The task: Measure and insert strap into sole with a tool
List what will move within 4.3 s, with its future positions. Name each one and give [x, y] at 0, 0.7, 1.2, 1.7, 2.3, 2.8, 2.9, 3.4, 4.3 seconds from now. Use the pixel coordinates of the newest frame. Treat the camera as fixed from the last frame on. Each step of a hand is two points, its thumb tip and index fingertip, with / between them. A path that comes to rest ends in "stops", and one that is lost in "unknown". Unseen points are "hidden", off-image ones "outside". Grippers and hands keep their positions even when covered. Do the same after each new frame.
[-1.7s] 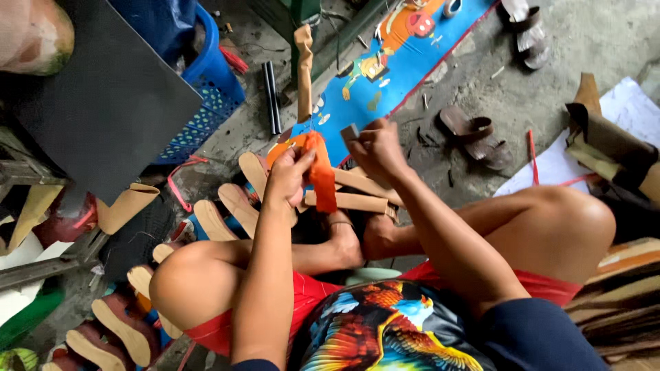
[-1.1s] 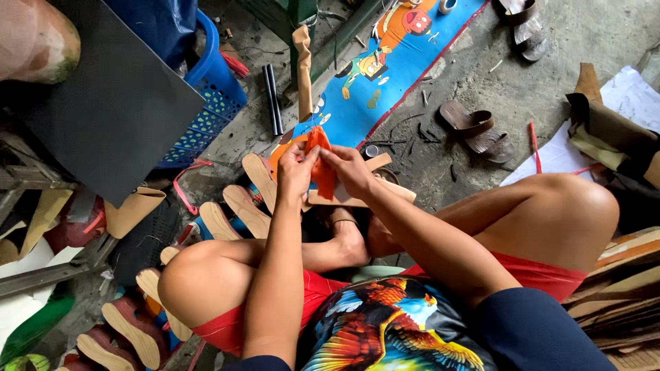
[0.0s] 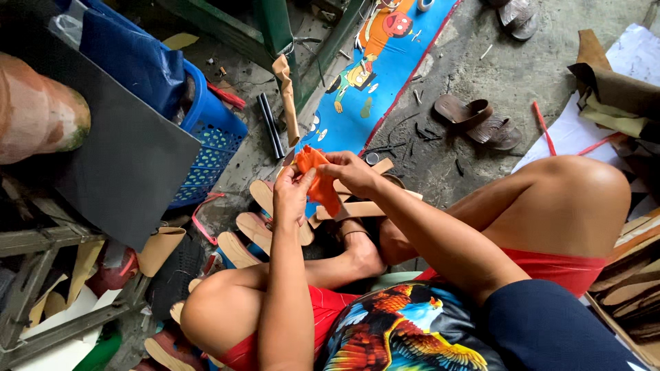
orange cloth strip: [318, 177] [314, 175] [320, 183] [312, 169] [312, 178] [316, 198] [314, 200] [318, 214] hidden
tan sandal strap: [287, 100] [287, 100] [287, 100] [287, 100] [287, 100] [287, 100] [288, 100] [293, 115] [301, 143]
flat gray strip: hidden hidden hidden hidden hidden [338, 237] [335, 239] [334, 240] [318, 242]
left hand: [313, 168]/[308, 164] [310, 156]/[305, 155] [308, 155]/[301, 148] [305, 157]/[299, 151] [306, 159]/[286, 156] [310, 168]/[305, 170] [314, 170]/[310, 175] [314, 181]/[317, 181] [319, 203]/[319, 204]
right hand: [313, 171]/[312, 171] [323, 183]/[334, 182] [328, 189]/[337, 178] [315, 173]/[320, 164] [311, 180]/[314, 181] [309, 128]/[312, 145] [284, 111]/[290, 127] [290, 143]/[290, 147] [315, 184]/[320, 181]

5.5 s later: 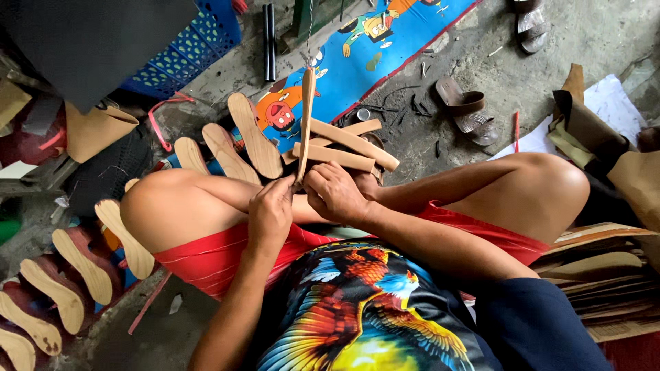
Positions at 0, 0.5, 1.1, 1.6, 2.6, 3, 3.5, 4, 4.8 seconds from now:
tan sandal strap: [306, 126] [306, 126] [304, 128] [318, 126] [474, 213] [492, 186] [547, 192] [533, 187] [535, 177]
left hand: [291, 187]/[297, 175] [294, 189]/[295, 179] [291, 190]/[293, 185] [312, 180]/[311, 180] [473, 210]/[476, 197] [454, 201]/[460, 167] [478, 167]/[471, 157] [474, 155]/[460, 154] [469, 146]/[453, 139]
right hand: [307, 186]/[312, 189] [306, 188]/[312, 192] [305, 192]/[310, 194] [314, 176]/[315, 184] [467, 248]/[480, 262] [471, 205]/[477, 176] [597, 218]/[589, 214] [569, 209]/[571, 214] [561, 208]/[578, 210]

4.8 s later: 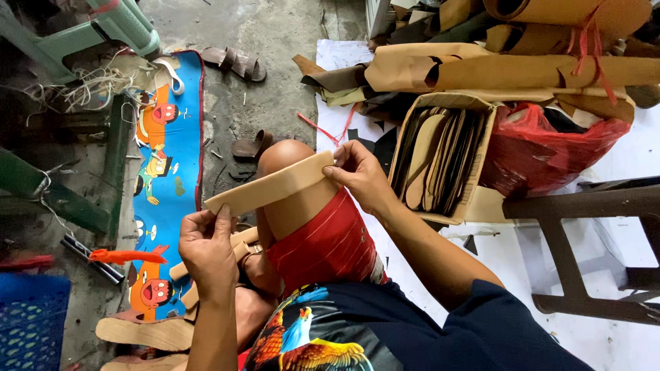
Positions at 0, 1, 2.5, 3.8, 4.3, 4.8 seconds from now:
tan sandal strap: [271, 184] [275, 183] [285, 197] [289, 195] [293, 193] [281, 203]
left hand: [226, 207]/[215, 213] [223, 205]/[219, 215] [251, 213]/[242, 216] [259, 209]/[249, 208] [265, 212]/[256, 213] [230, 230]/[226, 231]
right hand: [324, 170]/[334, 159] [328, 157]/[335, 156] [323, 174]/[328, 168] [324, 180]/[327, 173] [332, 169]/[339, 161] [344, 166]/[348, 167]

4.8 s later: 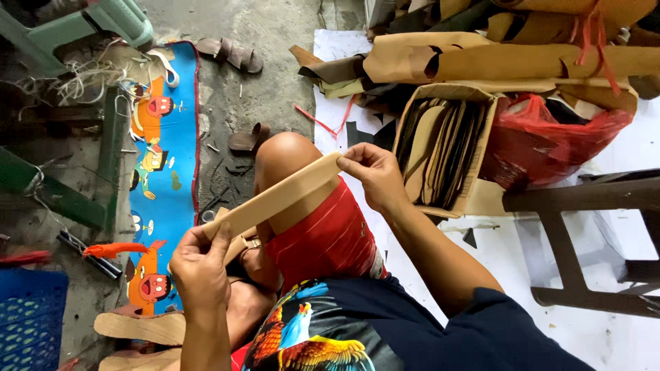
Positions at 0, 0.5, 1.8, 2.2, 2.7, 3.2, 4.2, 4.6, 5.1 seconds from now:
tan sandal strap: [276, 198] [277, 192] [278, 192] [280, 181] [282, 179] [286, 175] [124, 263] [71, 275] [161, 257]
left hand: [225, 225]/[221, 226] [241, 210]/[232, 210] [230, 207]/[217, 211] [233, 201]/[219, 207] [218, 202]/[217, 211] [230, 195]/[228, 200] [121, 258]/[123, 252] [40, 259]/[45, 259] [87, 281]/[64, 289]
right hand: [341, 159]/[345, 161] [325, 160]/[328, 159] [342, 183]/[330, 178] [350, 149]/[337, 151] [348, 144]/[342, 150] [336, 147]/[332, 151] [156, 261]/[156, 261] [125, 263]/[118, 261] [183, 237]/[179, 238]

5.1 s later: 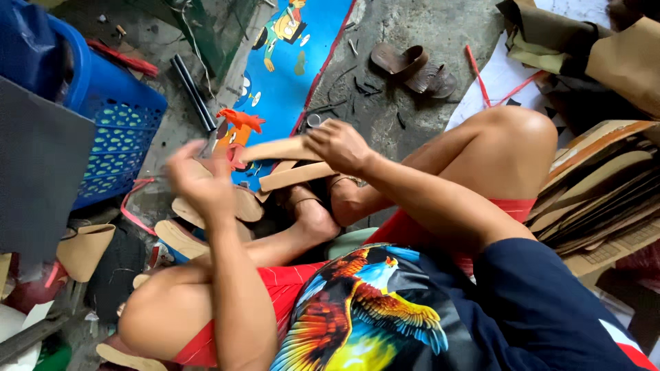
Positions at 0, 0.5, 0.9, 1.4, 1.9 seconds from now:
orange cloth strip: [240, 120] [240, 120] [240, 120] [163, 97] hidden
tan sandal strap: [280, 150] [302, 154] hidden hidden hidden
bunch of tan straps: [295, 175] [319, 148] [328, 163] [233, 135] [244, 88]
left hand: [220, 145]/[200, 142] [299, 167]/[301, 139] [290, 186]/[289, 181] [241, 123]/[107, 115] [207, 109]/[211, 107]
right hand: [309, 142]/[303, 141] [316, 165]/[307, 139] [297, 121]/[302, 114] [143, 18]/[144, 18] outside

